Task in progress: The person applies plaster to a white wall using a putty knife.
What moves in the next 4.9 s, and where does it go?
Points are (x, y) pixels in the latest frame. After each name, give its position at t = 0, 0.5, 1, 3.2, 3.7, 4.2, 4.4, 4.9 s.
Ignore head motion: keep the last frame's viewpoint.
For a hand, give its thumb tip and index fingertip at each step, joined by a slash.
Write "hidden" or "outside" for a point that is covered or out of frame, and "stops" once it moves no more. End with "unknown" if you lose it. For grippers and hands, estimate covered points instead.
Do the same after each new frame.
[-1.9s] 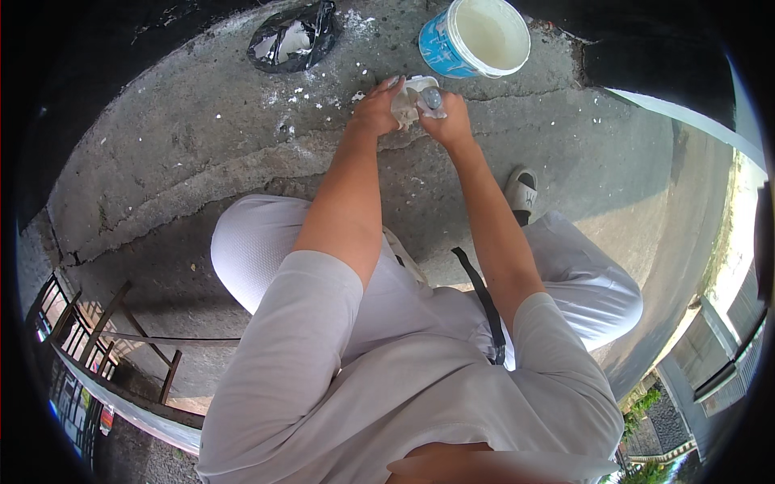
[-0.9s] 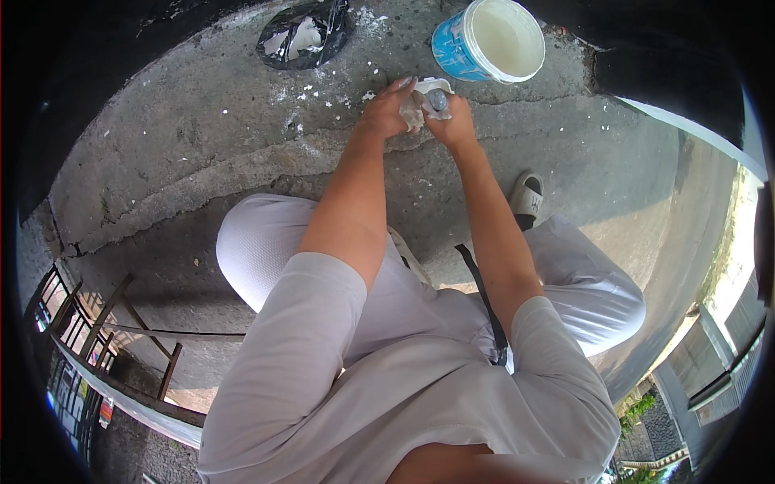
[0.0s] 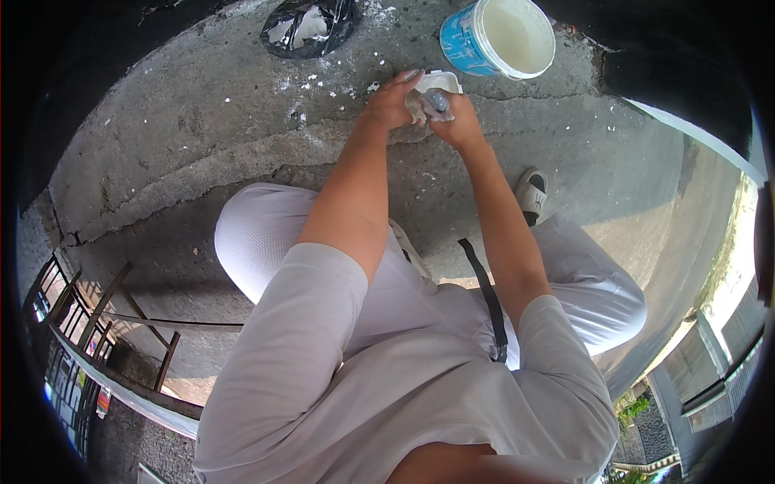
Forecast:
putty knife with gray handle: (436, 104) (434, 112) (436, 105) (460, 105) (455, 99) (457, 97) (450, 98) (465, 103)
right hand: (426, 107)/(425, 94) (438, 124)/(426, 103) (442, 118)/(429, 96) (443, 105)/(449, 105) (439, 105)/(446, 100) (440, 97)/(447, 99) (437, 96)/(443, 96) (451, 97)/(461, 104)

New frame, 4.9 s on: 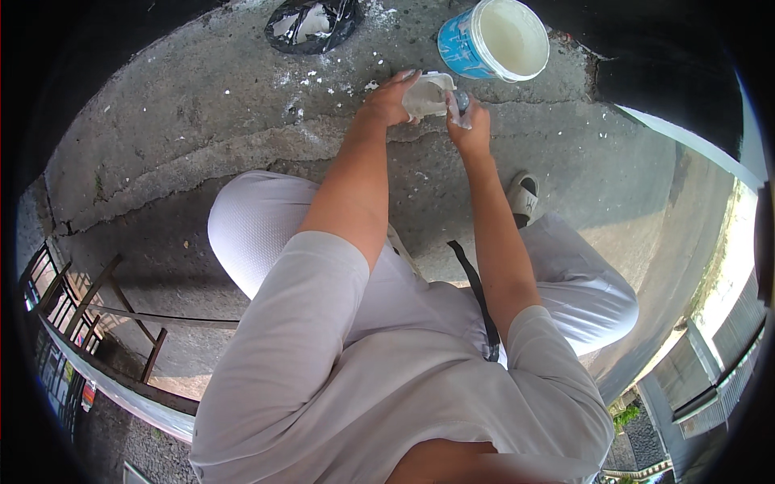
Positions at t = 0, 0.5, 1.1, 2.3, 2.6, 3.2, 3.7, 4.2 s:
putty knife with gray handle: (459, 102) (475, 98) (462, 100) (452, 99) (445, 103) (431, 100) (437, 114) (437, 119)
right hand: (446, 95)/(455, 103) (455, 98)/(465, 103) (454, 90)/(462, 101) (438, 98)/(448, 105) (435, 97)/(446, 106) (422, 98)/(434, 101) (432, 114)/(437, 107) (435, 126)/(430, 113)

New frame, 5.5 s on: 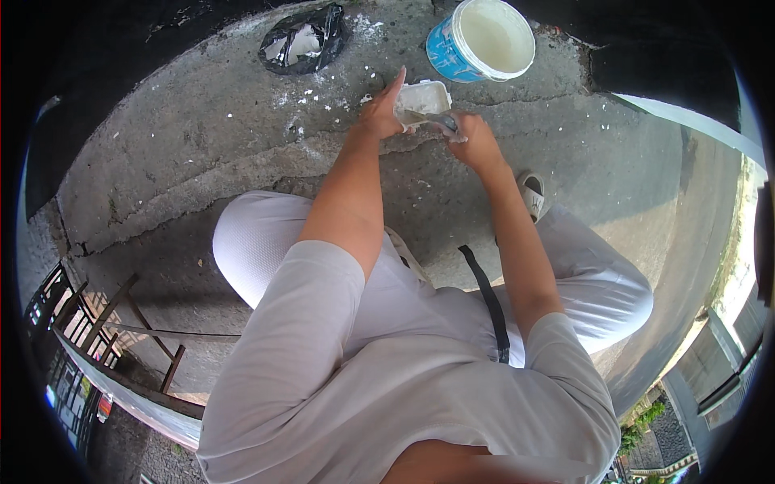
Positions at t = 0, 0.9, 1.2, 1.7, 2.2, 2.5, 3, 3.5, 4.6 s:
putty knife with gray handle: (441, 120) (418, 103) (393, 102) (415, 106) (425, 110) (425, 110) (431, 108) (436, 110) (440, 104)
left hand: (410, 129)/(400, 70) (398, 129)/(383, 86) (400, 125)/(389, 82) stops
right hand: (437, 133)/(440, 125) (403, 104)/(408, 92) (388, 110)/(397, 106) (406, 109)/(408, 93) (416, 126)/(414, 107) (414, 115)/(418, 99) (420, 111)/(426, 107) (425, 111)/(432, 110) (431, 111)/(437, 106)

